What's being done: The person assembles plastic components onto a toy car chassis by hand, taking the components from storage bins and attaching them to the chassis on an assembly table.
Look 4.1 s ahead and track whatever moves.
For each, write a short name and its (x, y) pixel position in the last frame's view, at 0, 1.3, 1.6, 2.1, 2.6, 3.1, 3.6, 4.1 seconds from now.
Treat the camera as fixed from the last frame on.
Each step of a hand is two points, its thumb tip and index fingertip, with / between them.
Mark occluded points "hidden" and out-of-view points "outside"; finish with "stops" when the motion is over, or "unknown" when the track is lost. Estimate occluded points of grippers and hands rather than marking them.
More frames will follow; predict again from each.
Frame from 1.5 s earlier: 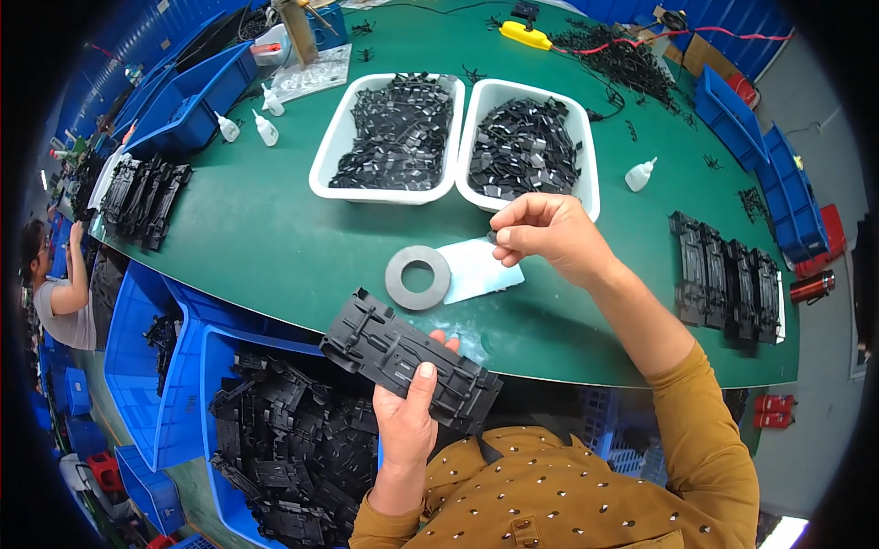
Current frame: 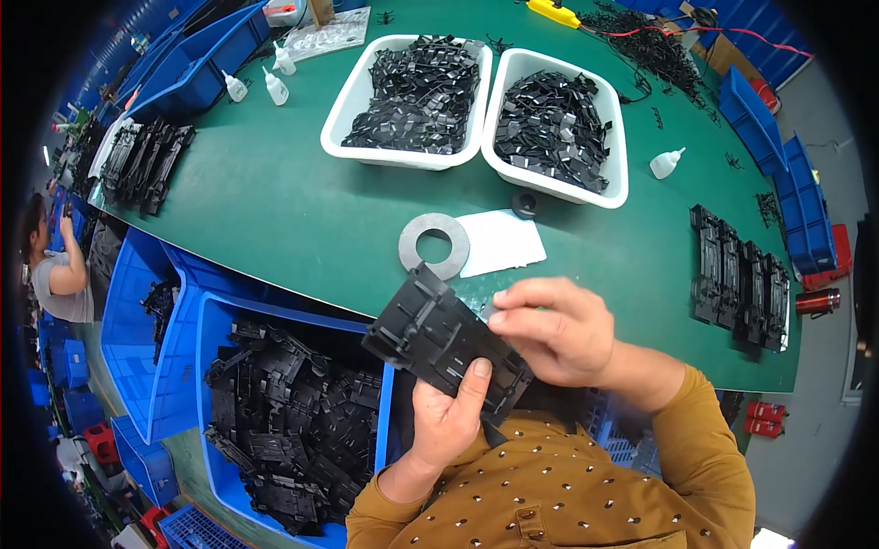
black toy car chassis: (448, 349) (459, 360) (451, 358) (431, 355) stops
small black plastic component: (488, 312) (486, 330) hidden hidden hidden hidden hidden hidden
left hand: (483, 365)/(481, 331) (503, 383)/(496, 349) (482, 370)/(482, 338) (439, 358)/(447, 326) (442, 360)/(447, 329) (442, 360)/(443, 328) (443, 362)/(441, 332) (450, 361)/(450, 331)
right hand: (510, 323)/(497, 315) (514, 349)/(503, 335) (496, 312)/(484, 288) (431, 141)/(433, 130) (410, 130)/(411, 120) (419, 110)/(424, 113) (411, 132)/(407, 128) (459, 136)/(456, 128)

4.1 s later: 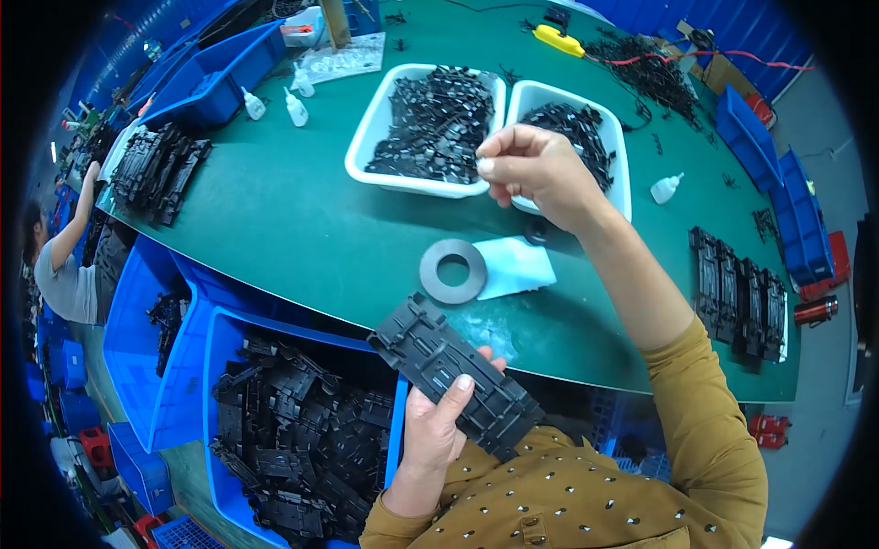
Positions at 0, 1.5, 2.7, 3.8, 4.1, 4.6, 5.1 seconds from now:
black toy car chassis: (455, 375) (470, 374) (470, 364) (480, 365) stops
small black plastic component: (479, 161) (511, 257) (489, 405) (485, 413) stops
left hand: (469, 376)/(469, 349) (488, 380)/(489, 352) (516, 403)/(522, 368) (511, 409)/(524, 373) (511, 412)/(520, 375) (509, 414)/(520, 380) (514, 410)/(522, 384)
right hand: (483, 168)/(479, 160) (523, 255)/(516, 251) (510, 416)/(499, 410) (508, 420)/(498, 415) (509, 417)/(497, 417) (510, 414)/(494, 417) (503, 412)/(492, 412)

